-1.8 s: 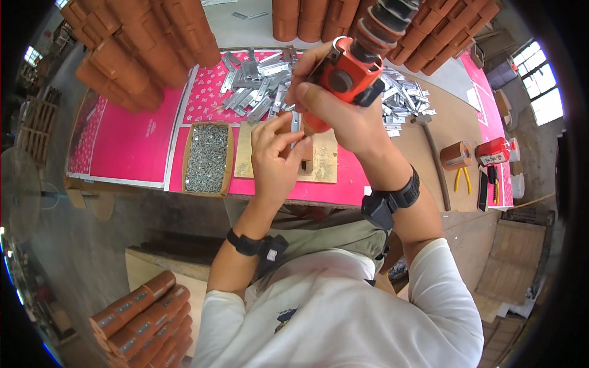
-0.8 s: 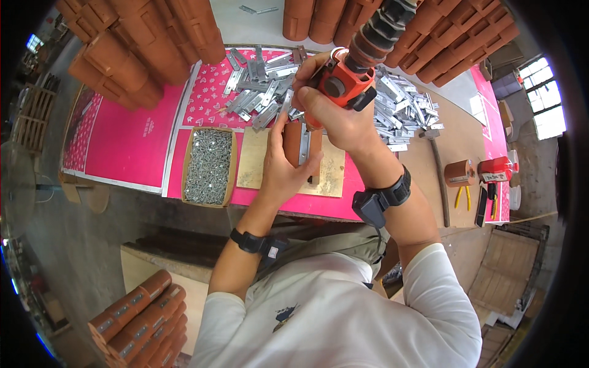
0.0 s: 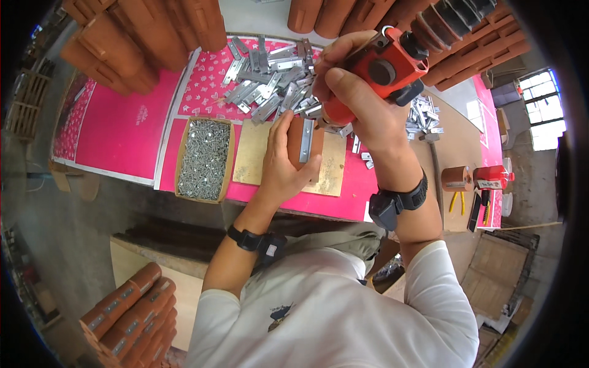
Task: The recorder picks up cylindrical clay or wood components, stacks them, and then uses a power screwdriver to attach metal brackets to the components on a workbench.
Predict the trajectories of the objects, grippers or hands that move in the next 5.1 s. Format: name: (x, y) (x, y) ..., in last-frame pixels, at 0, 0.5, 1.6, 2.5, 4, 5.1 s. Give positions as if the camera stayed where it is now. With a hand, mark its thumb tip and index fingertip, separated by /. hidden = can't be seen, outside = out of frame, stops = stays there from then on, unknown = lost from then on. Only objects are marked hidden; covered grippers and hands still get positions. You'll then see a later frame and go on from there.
orange power screwdriver: (379, 72) (382, 98) (383, 111) (374, 113) (395, 136) (366, 162)
terracotta cylinder: (305, 144) (309, 149) (307, 152) (307, 152) (309, 145) (318, 147)
flat metal bracket: (306, 141) (307, 136) (313, 126) (314, 125) (307, 139) hidden
left hand: (318, 157)/(289, 114) (309, 144)/(308, 118) (313, 137)/(311, 115) (315, 135)/(313, 115) (319, 156)/(303, 109) (303, 143)/(279, 108)
right hand: (330, 77)/(328, 55) (333, 98)/(336, 82) (336, 110)/(343, 81) (334, 113)/(341, 88) (366, 131)/(369, 127) (347, 167)/(355, 155)

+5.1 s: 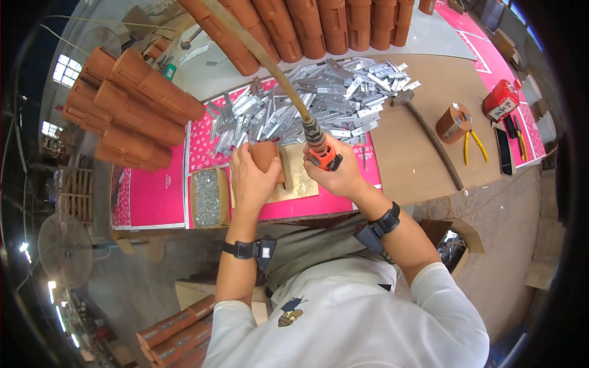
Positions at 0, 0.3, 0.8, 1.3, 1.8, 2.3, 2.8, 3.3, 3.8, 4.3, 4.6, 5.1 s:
orange power screwdriver: (323, 155) (318, 155) (328, 158) (330, 155) (327, 152) (326, 150) (327, 149) (328, 151) (328, 149) (335, 149) stops
flat metal bracket: hidden hidden hidden hidden (249, 131) (258, 130) (258, 133) (264, 151) (265, 162) stops
left hand: (276, 162)/(246, 143) (271, 161)/(249, 148) (265, 164)/(251, 151) (241, 132)/(234, 127) (251, 139)/(245, 124) (262, 140)/(257, 116) (264, 140)/(257, 118) (267, 149)/(264, 133) (267, 159)/(265, 143) (246, 161)/(237, 146) (213, 193)/(211, 187) (216, 194)/(213, 191)
right hand: (306, 167)/(308, 154) (306, 166)/(307, 154) (308, 169)/(311, 157) (310, 167)/(311, 154) (309, 166)/(310, 153) (308, 163)/(310, 151) (309, 163)/(311, 151) (310, 165)/(312, 152) (311, 165)/(311, 152) (314, 166)/(315, 152) (315, 164)/(316, 152) (317, 161)/(317, 151)

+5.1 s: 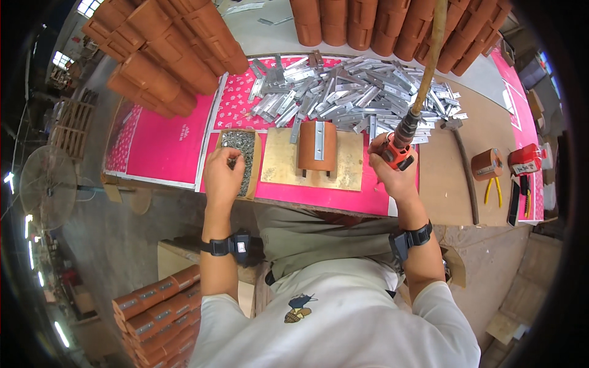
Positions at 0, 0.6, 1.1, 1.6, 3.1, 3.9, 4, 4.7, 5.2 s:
orange power screwdriver: (395, 150) (398, 143) (401, 139) (376, 121) (340, 98) (343, 110) (341, 111) (380, 111) (385, 133)
small screw: hidden (293, 180) (320, 186) (333, 189) (323, 145) hidden hidden hidden hidden
left hand: (241, 160)/(238, 156) (284, 165)/(288, 155) (315, 182)/(321, 174) (330, 193)/(330, 182) (324, 153)/(319, 146) (342, 169)/(303, 131) (343, 170)/(303, 131) (306, 163)/(286, 138) (240, 162)/(233, 157)
right hand: (371, 158)/(374, 147) (366, 156)/(369, 144) (362, 154)/(363, 137) (331, 145)/(326, 123) (303, 112)/(304, 99) (306, 125)/(306, 112) (306, 126)/(307, 115) (344, 122)/(342, 108) (355, 144)/(355, 132)

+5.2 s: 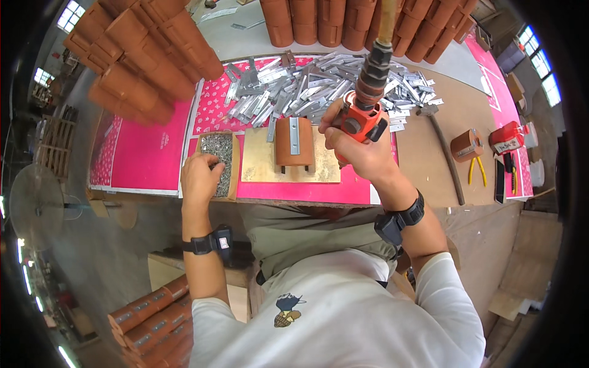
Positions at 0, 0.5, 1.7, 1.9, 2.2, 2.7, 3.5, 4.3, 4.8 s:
orange power screwdriver: (357, 121) (361, 123) (334, 96) (336, 82) (340, 82) (348, 84) (295, 69) (306, 79) (313, 80)
small screw: hidden hidden (280, 159) (297, 168) (300, 166) (302, 168) (297, 125) hidden hidden
left hand: (221, 165)/(213, 161) (221, 170)/(217, 166) (277, 163)/(289, 162) (291, 170)/(298, 167) (293, 170)/(300, 164) (294, 173)/(303, 166) (295, 130)/(294, 122) (315, 152)/(283, 115) (320, 154)/(283, 115)
right hand: (328, 134)/(328, 124) (331, 136)/(332, 123) (298, 121)/(292, 107) (294, 107)/(285, 89) (299, 103)/(288, 86) (306, 105)/(296, 85) (265, 88)/(265, 71) (278, 94)/(274, 82) (280, 92)/(283, 85)

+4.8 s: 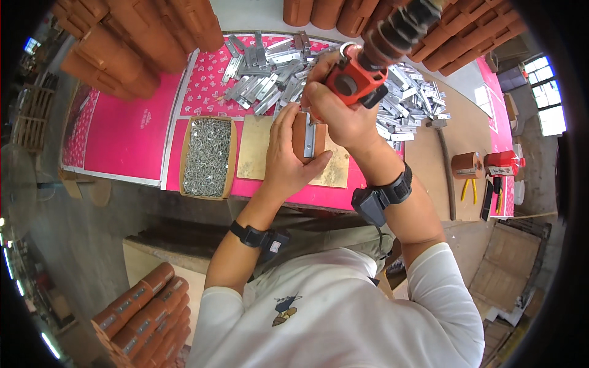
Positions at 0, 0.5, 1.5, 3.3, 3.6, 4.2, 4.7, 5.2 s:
orange power screwdriver: (353, 81) (397, 110) (372, 152) stops
terracotta cylinder: (308, 138) (320, 144) (308, 144) stops
flat metal bracket: hidden hidden hidden (297, 123) (293, 120) (295, 119) (299, 125) (305, 136)
left hand: (328, 155)/(295, 107) (326, 157)/(308, 101) (284, 138)/(278, 104) (293, 128)/(294, 118) (292, 118)/(292, 110) (294, 112)/(305, 99) (296, 112)/(317, 103) (302, 129)/(315, 113)
right hand: (311, 86)/(316, 78) (361, 118)/(366, 102) (350, 158)/(358, 146) stops

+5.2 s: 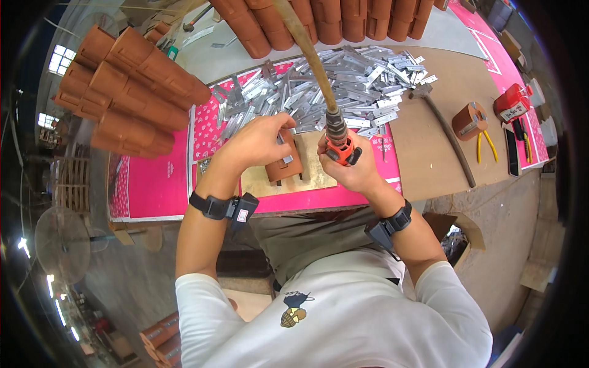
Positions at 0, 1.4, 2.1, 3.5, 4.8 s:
orange power screwdriver: (340, 147) (340, 148) (342, 147) (325, 146) (306, 154)
left hand: (279, 145)/(289, 128) (277, 148)/(279, 129) (291, 181)/(266, 128) (215, 179)/(214, 180) (254, 153)/(251, 152)
right hand: (320, 160)/(322, 144) (320, 160)/(323, 146) (321, 160)/(323, 146) (317, 158)/(313, 145) (301, 171)/(297, 144)

